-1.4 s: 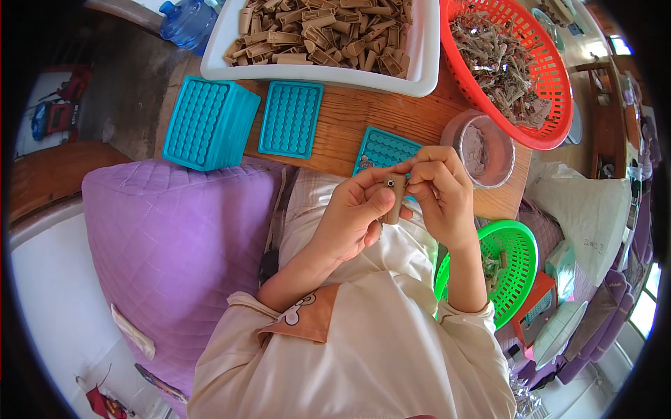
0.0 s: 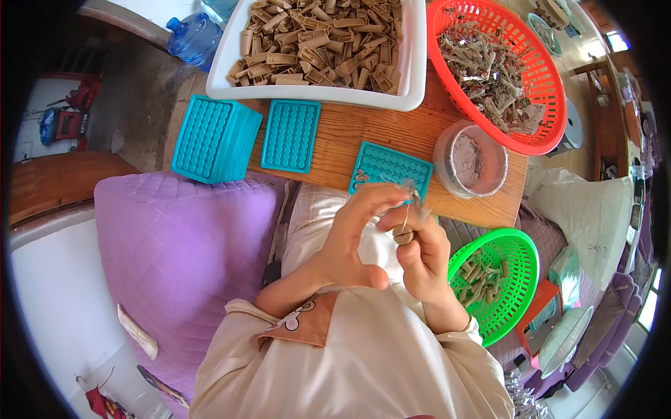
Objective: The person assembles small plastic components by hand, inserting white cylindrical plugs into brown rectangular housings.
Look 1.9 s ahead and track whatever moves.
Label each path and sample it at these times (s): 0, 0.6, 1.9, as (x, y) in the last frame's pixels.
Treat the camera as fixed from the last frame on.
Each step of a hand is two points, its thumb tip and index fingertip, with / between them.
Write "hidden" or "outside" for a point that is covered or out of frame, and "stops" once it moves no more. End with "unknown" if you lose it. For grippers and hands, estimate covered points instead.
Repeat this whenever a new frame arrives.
brown plastic housing with metal contact: (404, 233) (453, 227) hidden
left hand: (394, 284)/(402, 201) (392, 233)/(391, 196) (319, 193)/(342, 190)
right hand: (398, 246)/(388, 222) (453, 236)/(452, 222) (459, 34)/(461, 27)

